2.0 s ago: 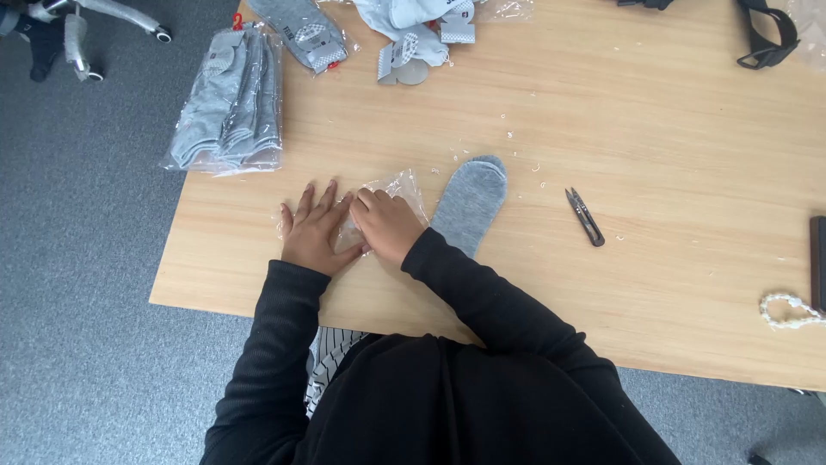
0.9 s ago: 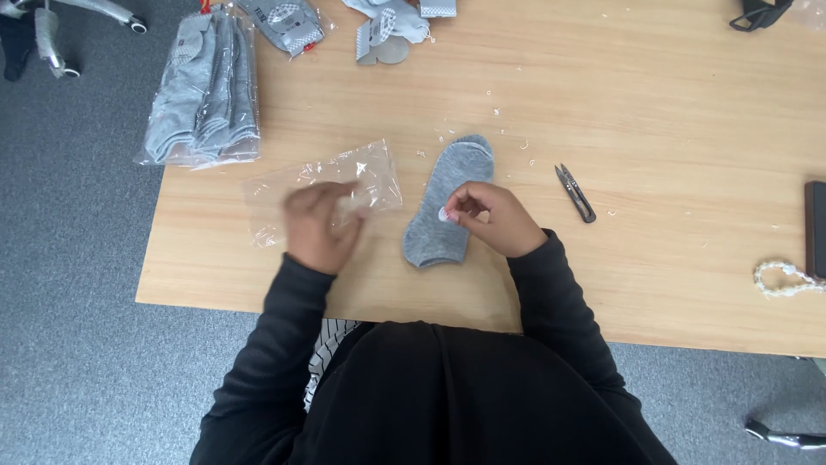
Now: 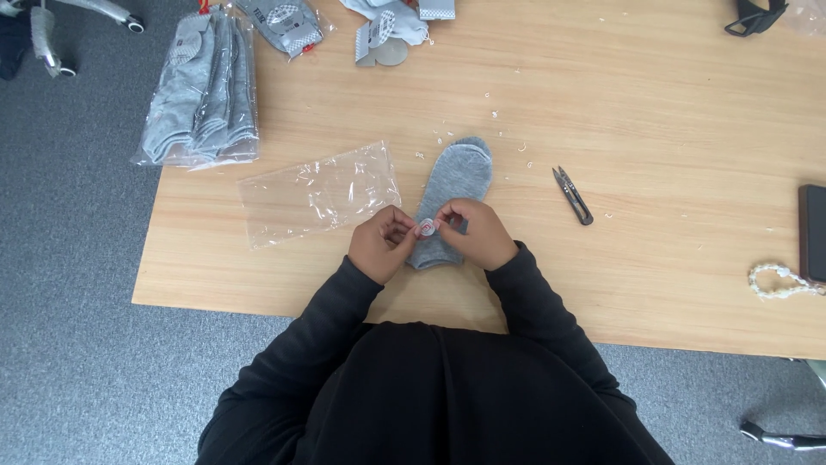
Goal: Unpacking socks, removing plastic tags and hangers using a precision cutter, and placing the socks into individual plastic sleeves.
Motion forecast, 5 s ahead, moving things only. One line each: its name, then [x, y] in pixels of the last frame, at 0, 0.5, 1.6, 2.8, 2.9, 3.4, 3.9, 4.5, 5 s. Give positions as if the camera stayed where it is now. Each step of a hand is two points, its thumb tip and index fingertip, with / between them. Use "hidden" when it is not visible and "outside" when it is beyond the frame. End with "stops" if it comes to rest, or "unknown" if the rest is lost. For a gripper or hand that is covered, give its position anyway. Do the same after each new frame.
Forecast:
gray ankle sock pair: [448, 194] [448, 194] [448, 194] [451, 220] [453, 223] [453, 223] [453, 223] [454, 220] [451, 227]
small round sticker: [427, 227] [424, 230] [426, 231] [438, 252] stops
folded cardboard sock label: [379, 46] [379, 46] [379, 46] [379, 46] [380, 42] [412, 28] [480, 123] [508, 130] [489, 156]
left hand: [419, 228]/[416, 228] [415, 236]/[408, 232] [417, 250]/[414, 235] [411, 96]/[406, 67] [406, 87]/[398, 71] [392, 66]/[386, 25] [461, 179]/[453, 133] [449, 172]/[434, 143] [450, 168]/[450, 161]
right hand: [435, 223]/[435, 224] [433, 226]/[437, 227] [429, 229]/[436, 216] [468, 150]/[476, 151] [470, 150]/[476, 149] [484, 146]/[487, 135] [490, 157]/[510, 119] [516, 145]/[544, 102] [506, 155]/[513, 117]

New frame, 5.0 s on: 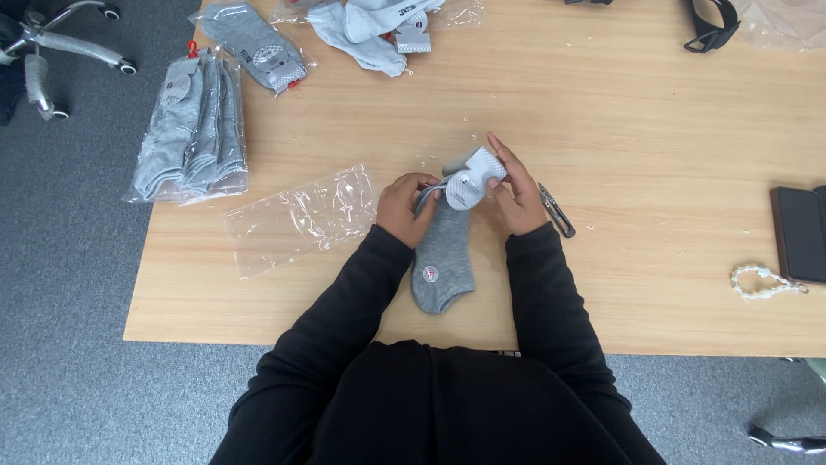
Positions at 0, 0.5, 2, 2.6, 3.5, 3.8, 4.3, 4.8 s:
gray ankle sock pair: [443, 248] [442, 254] [423, 251] [459, 259] [457, 268] stops
clear plastic sleeve: [302, 221] [302, 221] [302, 221] [302, 221] [306, 221] [344, 202] [419, 252] [390, 266]
small round sticker: [430, 274] [428, 283] [409, 277] [457, 288] [458, 298] stops
folded cardboard sock label: [474, 178] [456, 195] [431, 202] [447, 211] [444, 218] [441, 205] stops
left hand: [438, 191]/[437, 184] [439, 193]/[437, 188] [418, 178]/[421, 179] [411, 175]/[422, 166] [370, 245]/[349, 171] [369, 234]/[341, 156] [398, 239]/[440, 228] [399, 269]/[364, 161]
right hand: [491, 176]/[494, 140] [470, 188]/[463, 155] [440, 208]/[441, 174] [458, 211]/[468, 173] [456, 218]/[461, 182] [484, 189]/[483, 164] [442, 238]/[441, 226] [458, 204]/[458, 199]

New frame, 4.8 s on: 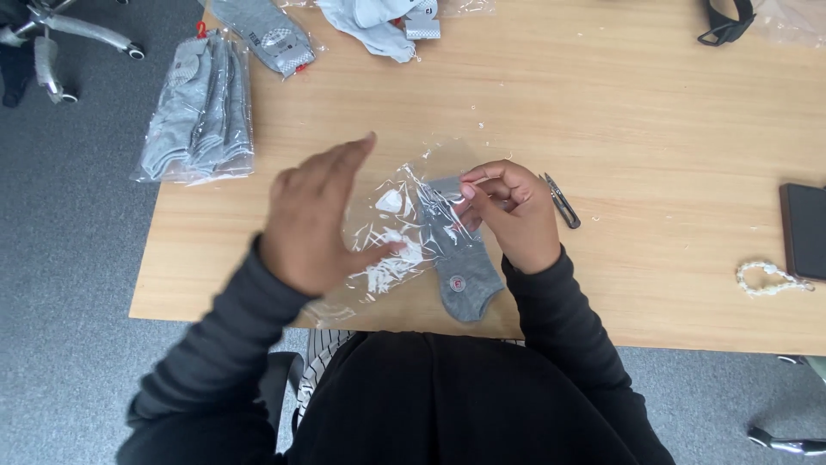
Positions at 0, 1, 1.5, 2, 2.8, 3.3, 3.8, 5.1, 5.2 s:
gray ankle sock pair: [460, 254] [460, 254] [460, 254] [458, 252] [454, 274] [457, 274] [537, 273] [485, 299] [482, 302]
clear plastic sleeve: [394, 239] [374, 267] [380, 273] [381, 274] [387, 276] [402, 279] [391, 153] [449, 192] [451, 195]
small round sticker: [457, 283] [457, 283] [457, 283] [459, 284] [460, 301] [461, 305] hidden hidden hidden
folded cardboard sock label: [444, 192] [444, 192] [444, 192] [444, 198] [438, 224] [448, 224] [570, 226] [470, 261] [467, 266]
left hand: [402, 251]/[370, 140] [423, 250]/[410, 242] [402, 257]/[394, 251] [394, 259]/[378, 252] [404, 247]/[401, 240] [409, 254]/[402, 247] [394, 154]/[358, 159] [431, 289]/[437, 271] [397, 272]/[369, 205]
right hand: [463, 187]/[463, 182] [437, 221]/[436, 207] [472, 202]/[480, 186] [452, 200]/[467, 187] [439, 236]/[444, 196] [455, 225]/[459, 203] [570, 249]/[540, 194] [480, 260]/[480, 240] [479, 268]/[482, 243]

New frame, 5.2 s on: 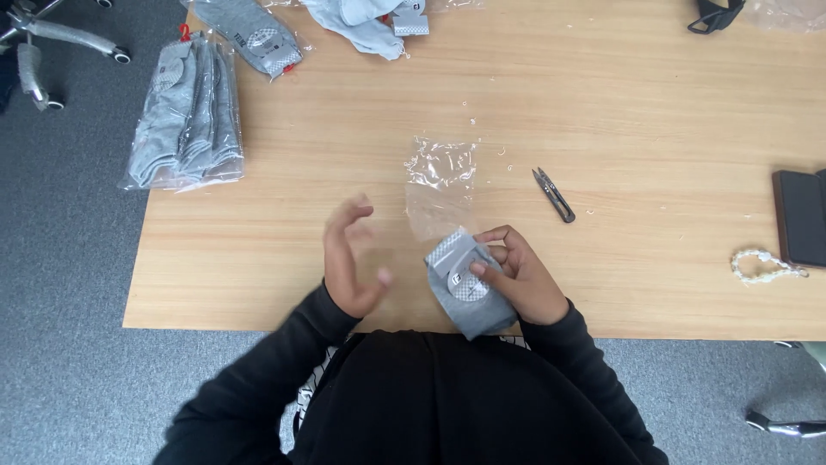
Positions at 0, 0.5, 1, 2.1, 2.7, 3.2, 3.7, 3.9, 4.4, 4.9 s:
gray ankle sock pair: [474, 302] [468, 292] [464, 279] [449, 257] [436, 239] [432, 229] [435, 218] [435, 213] [414, 221] [408, 219]
clear plastic sleeve: [441, 194] [421, 185] [398, 154] [405, 163] [392, 165] [387, 168] [385, 173] [384, 177] [371, 182] [362, 185]
small round sticker: hidden hidden hidden hidden [447, 278] [443, 264] [454, 247] [451, 240] [440, 244] [430, 248]
folded cardboard sock label: [460, 265] [451, 260] [454, 239] [433, 208] [412, 190] [403, 184] [397, 179] [401, 180] [379, 183] [367, 182]
left hand: [388, 274]/[358, 207] [428, 227]/[411, 171] [434, 222]/[387, 153] [440, 218]/[418, 177] [432, 212]/[408, 175] [427, 210]/[396, 175] [421, 204]/[387, 170] [423, 209]/[393, 174] [380, 186]/[376, 174] [384, 191]/[375, 175]
right hand: [472, 267]/[475, 241] [474, 264]/[495, 200] [473, 245]/[520, 184] [454, 231]/[459, 231] [453, 251]/[454, 241] [470, 241]/[470, 214] [472, 239]/[478, 221] [463, 232]/[471, 214] [441, 271]/[434, 249] [441, 270]/[438, 236]

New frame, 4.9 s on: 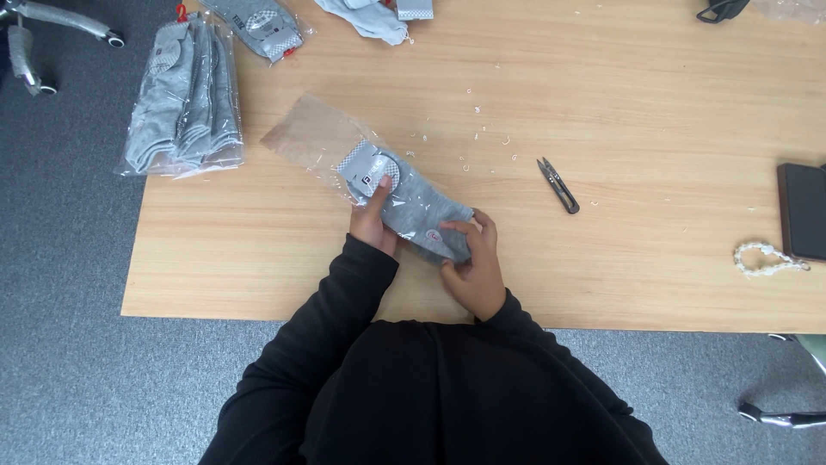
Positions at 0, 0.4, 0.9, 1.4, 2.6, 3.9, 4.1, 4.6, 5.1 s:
gray ankle sock pair: [412, 208] [411, 211] [414, 216] [419, 200] [422, 219] [428, 143] [431, 142] [447, 147] [451, 142]
clear plastic sleeve: [364, 173] [366, 165] [376, 167] [400, 165] [408, 188] [422, 213] [427, 207] [443, 201] [446, 191]
small round sticker: [434, 238] [424, 242] [410, 244] [413, 227] [418, 255] hidden hidden hidden hidden
folded cardboard sock label: [369, 169] [374, 168] [383, 168] [396, 158] [403, 170] [420, 213] [426, 208] [445, 210] [446, 199]
left hand: [387, 179]/[377, 163] [393, 176]/[382, 159] [405, 183]/[385, 164] [423, 191]/[416, 173] [356, 174]/[429, 177] [410, 138]/[413, 136] [435, 166]/[414, 106] [387, 134]/[419, 154] [391, 115]/[397, 158]
right hand: [444, 260]/[442, 225] [432, 238]/[434, 218] [431, 251]/[430, 212] [429, 232]/[427, 202] [434, 223]/[439, 197] [454, 157]/[461, 135] [461, 155]/[467, 133] [514, 128]/[497, 123] [517, 117]/[509, 120]

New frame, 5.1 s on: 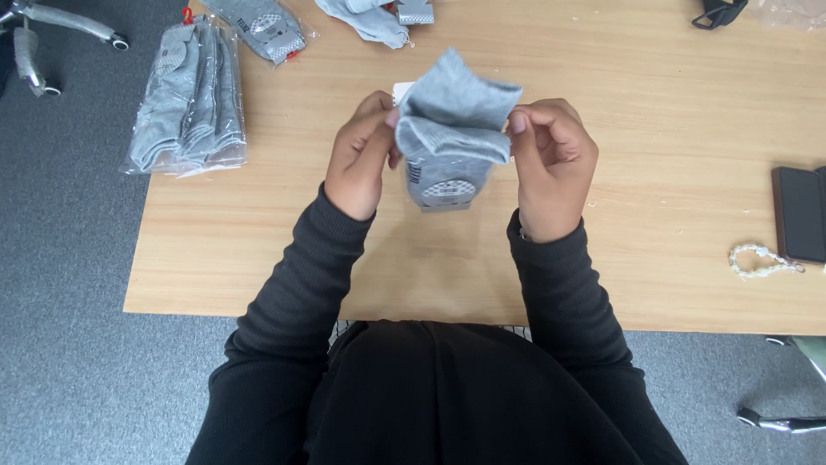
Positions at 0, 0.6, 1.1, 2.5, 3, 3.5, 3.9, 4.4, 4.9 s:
gray ankle sock pair: [452, 139] [438, 137] [431, 163] [441, 179] [399, 160] [400, 153] [390, 154] stops
clear plastic sleeve: [447, 187] [429, 198] [421, 209] [345, 183] [389, 139] [393, 140] [377, 132] [376, 137] [378, 144]
folded cardboard sock label: [447, 195] [425, 208] [425, 202] hidden [382, 107] [384, 96] [362, 100] [351, 99] [349, 106]
left hand: [394, 112]/[400, 155] [385, 106]/[399, 137] [406, 129]/[439, 126] [441, 130]/[455, 92] [341, 117]/[396, 100] [363, 130]/[405, 108] [328, 140]/[382, 111] [333, 137]/[380, 110] [349, 135]/[390, 118]
right hand: [516, 116]/[508, 118] [507, 121]/[497, 109] [478, 143]/[479, 104] [449, 177]/[440, 184] [404, 232]/[389, 177] [391, 233]/[391, 168] [405, 224]/[393, 179] [409, 221]/[401, 179] [409, 215]/[396, 187]

